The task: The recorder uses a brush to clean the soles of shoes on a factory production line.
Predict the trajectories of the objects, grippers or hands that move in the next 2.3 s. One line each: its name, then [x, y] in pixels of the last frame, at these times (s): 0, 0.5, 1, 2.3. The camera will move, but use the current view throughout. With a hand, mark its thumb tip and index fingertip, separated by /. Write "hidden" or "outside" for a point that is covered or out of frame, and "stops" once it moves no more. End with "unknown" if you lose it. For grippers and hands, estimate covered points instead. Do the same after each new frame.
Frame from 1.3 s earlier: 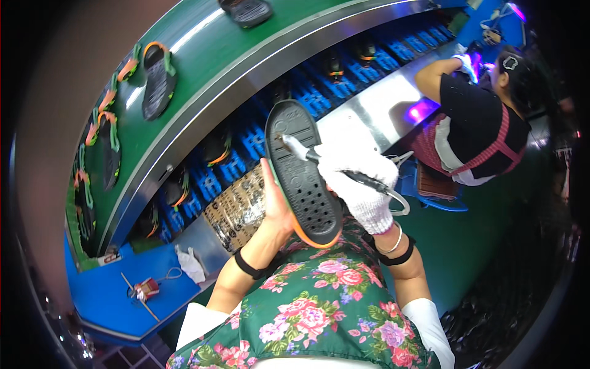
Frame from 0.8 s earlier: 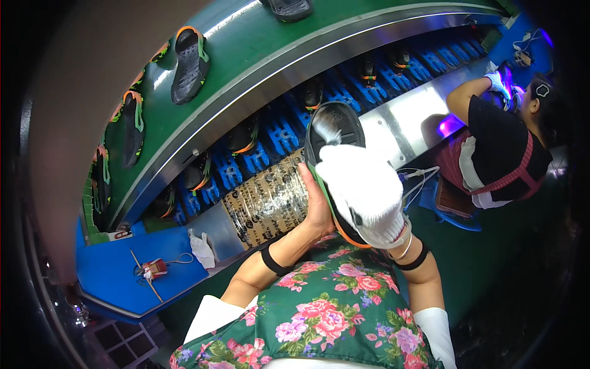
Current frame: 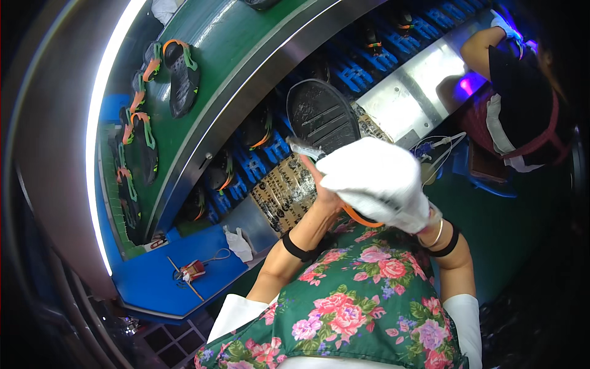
black sandal with orange and green strap: [334, 148] [326, 152] [321, 146] [305, 131]
small brush with hose: [315, 153] [333, 144] [329, 179] [344, 184]
left hand: [306, 159]/[342, 141] [284, 150]/[338, 135] [273, 143]/[341, 134] [251, 139]/[329, 122]
right hand: [351, 185]/[336, 170] [353, 184]/[342, 176] [351, 208]/[344, 201] [364, 211]/[360, 204]

